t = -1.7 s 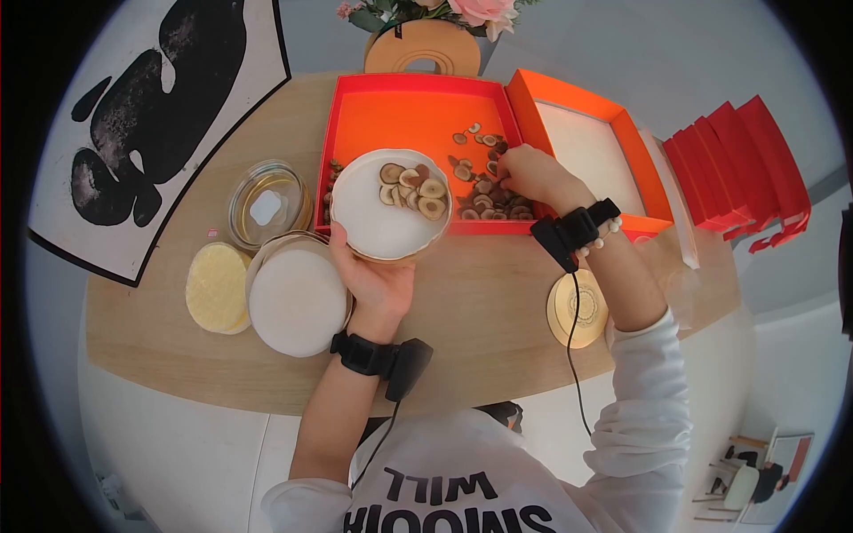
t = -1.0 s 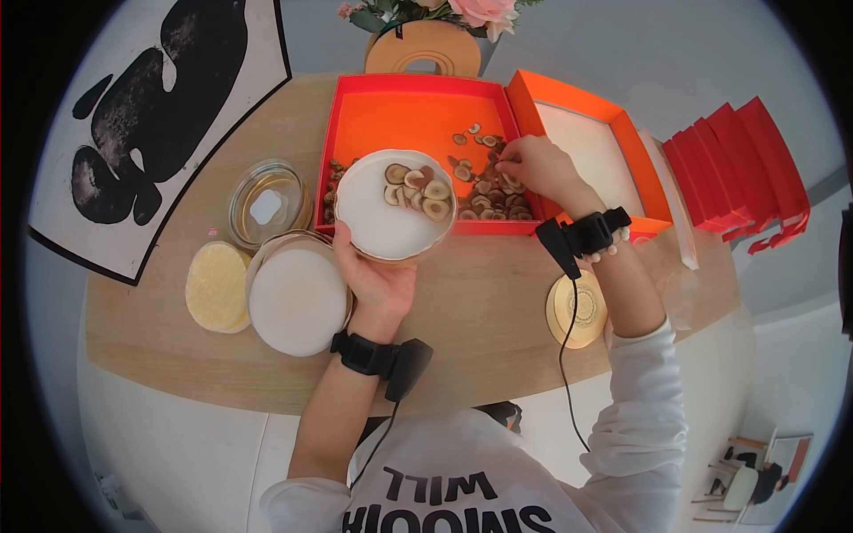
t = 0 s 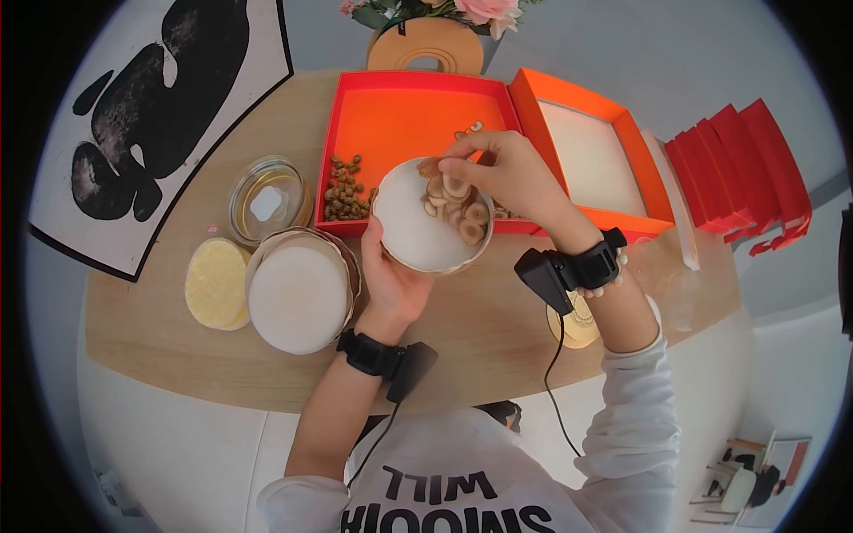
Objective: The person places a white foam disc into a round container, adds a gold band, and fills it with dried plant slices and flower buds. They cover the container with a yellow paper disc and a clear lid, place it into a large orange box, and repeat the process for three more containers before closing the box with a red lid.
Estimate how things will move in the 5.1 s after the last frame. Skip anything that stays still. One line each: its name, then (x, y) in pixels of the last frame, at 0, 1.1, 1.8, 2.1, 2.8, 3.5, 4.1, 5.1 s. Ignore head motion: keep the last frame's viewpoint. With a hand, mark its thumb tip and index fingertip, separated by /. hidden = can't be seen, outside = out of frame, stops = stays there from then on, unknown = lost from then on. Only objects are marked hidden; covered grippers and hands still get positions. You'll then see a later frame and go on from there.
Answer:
bunch of dried plant slices: (450, 180) (433, 195) hidden hidden hidden hidden hidden hidden
bunch of dried plant slices: hidden hidden hidden hidden (462, 182) (439, 191) hidden hidden
right hand: (446, 167)/(448, 165) (452, 146)/(457, 145) (514, 210)/(520, 199) (519, 196)/(520, 194) (466, 173)/(461, 168) (519, 247)/(520, 234) (499, 279)/(497, 267) (516, 205)/(514, 192)

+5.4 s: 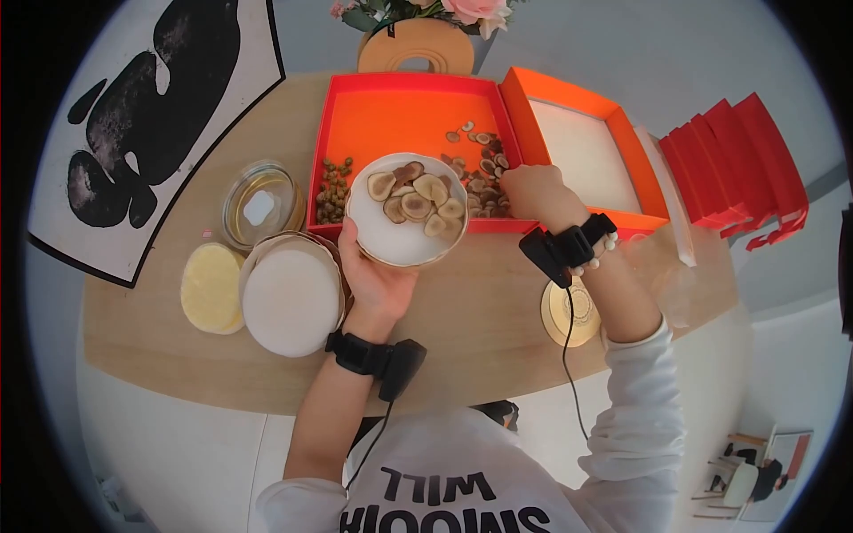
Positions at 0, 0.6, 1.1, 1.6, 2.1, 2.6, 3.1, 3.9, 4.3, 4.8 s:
bunch of dried plant slices: hidden (510, 191) (510, 183) (512, 186) (444, 210) (425, 225) (426, 231) hidden hidden (425, 241)
right hand: (515, 203)/(514, 194) (514, 188)/(516, 182) (518, 174)/(518, 169) (517, 181)/(520, 178) (455, 198)/(453, 188) (435, 213)/(427, 198) (454, 193)/(450, 179) (494, 213)/(495, 187) (500, 203)/(508, 196) (457, 169)/(459, 158)

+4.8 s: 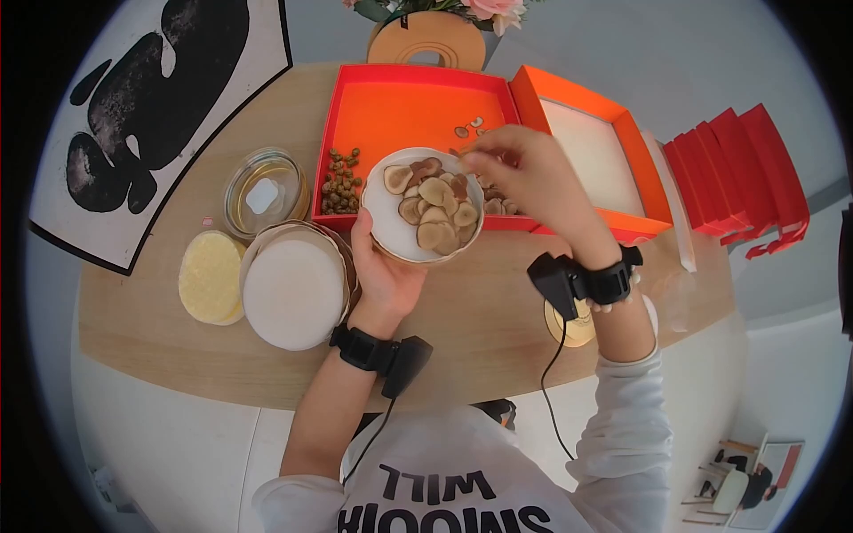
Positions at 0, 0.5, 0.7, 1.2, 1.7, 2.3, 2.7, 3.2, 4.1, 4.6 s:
bunch of dried plant slices: (471, 163) (400, 195) (393, 201) (388, 203) (378, 202) (377, 202) (377, 202) (378, 201) (378, 201) hidden
bunch of dried plant slices: hidden hidden hidden hidden hidden hidden hidden (510, 191) (501, 143) (402, 212)
right hand: (471, 164)/(473, 152) (414, 180)/(418, 172) (427, 171)/(433, 162) (436, 177)/(429, 167) (450, 199)/(445, 180) (482, 212)/(478, 204) (503, 210)/(508, 190) (503, 195)/(513, 191) (504, 142)/(510, 148) (415, 204)/(411, 193)

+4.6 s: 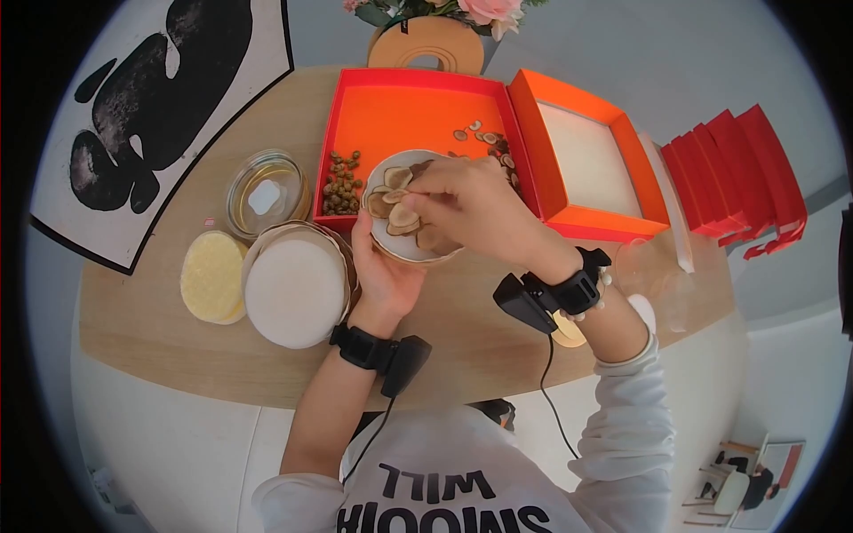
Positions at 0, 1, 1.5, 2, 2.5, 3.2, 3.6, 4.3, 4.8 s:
bunch of dried plant slices: (403, 212) (401, 239) (404, 240) hidden hidden hidden (405, 241) hidden hidden
bunch of dried plant slices: hidden hidden hidden hidden hidden (511, 189) (482, 187) (421, 219) hidden
right hand: (416, 205)/(411, 194) (406, 222)/(406, 215) (502, 207)/(508, 196) (512, 208)/(507, 196) (507, 213)/(504, 179) (513, 189)/(521, 186) (481, 187)/(496, 193) (437, 173)/(441, 156) (521, 201)/(519, 187)

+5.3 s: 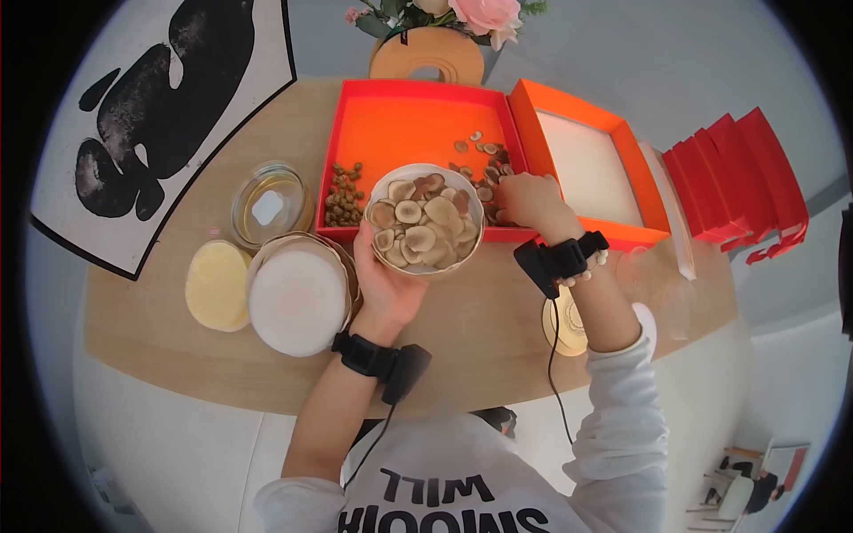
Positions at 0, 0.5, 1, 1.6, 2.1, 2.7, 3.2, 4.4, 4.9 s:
round gold container with white foam liner: (424, 221) (428, 224) (462, 242) (512, 312) (500, 306) (487, 264) (492, 213) (483, 224) (487, 223)
clear lid with gold rim and label: (271, 205) (271, 205) (271, 205) (271, 205) (282, 194) (250, 117) (471, 200) (478, 222) (484, 221)
left hand: (359, 218)/(405, 193) (364, 219)/(411, 197) (397, 227)/(447, 212) (283, 290)/(284, 263) (294, 219)/(286, 213) (155, 150)/(193, 122) (410, 187)/(431, 177) (460, 232)/(429, 183) (462, 231)/(432, 186)
right hand: (504, 212)/(508, 202) (457, 208)/(462, 202) (523, 235)/(494, 216) (573, 312)/(547, 284) (561, 312)/(542, 284) (551, 268)/(535, 231) (554, 215)/(535, 191) (538, 228)/(523, 201) (539, 228)/(535, 197)

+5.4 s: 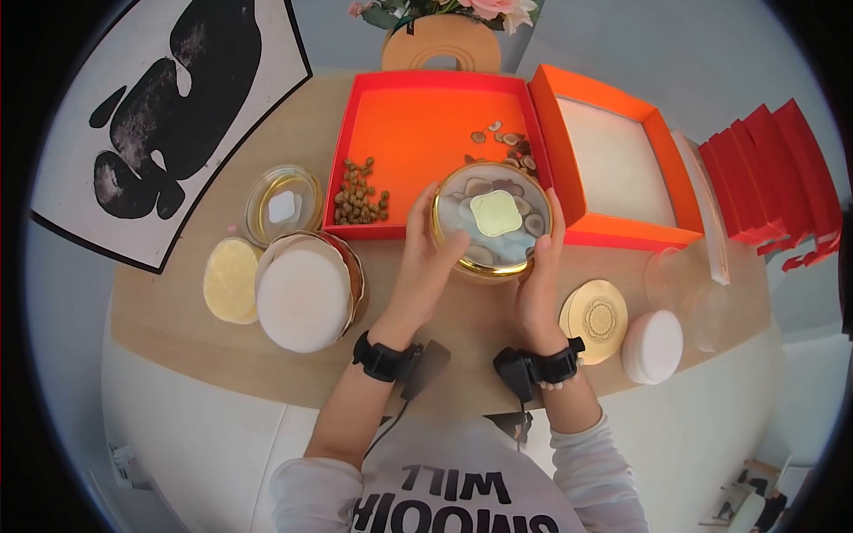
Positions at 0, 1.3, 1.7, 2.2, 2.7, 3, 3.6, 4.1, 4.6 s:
clear lid with gold rim and label: (493, 217) (479, 217) (483, 218) (493, 234) (497, 233) stops
box insert with four round holes: (706, 209) (706, 209) (706, 209) (706, 209) (706, 209) (704, 192) (654, 152) (630, 148) (614, 154)
right hand: (561, 226)/(550, 191) (495, 266)/(538, 195) (515, 244)/(545, 189) (542, 228)/(542, 192) (576, 237)/(593, 192) (714, 239)/(728, 232) (632, 192)/(641, 185) (597, 172)/(594, 171) (620, 174)/(620, 159)

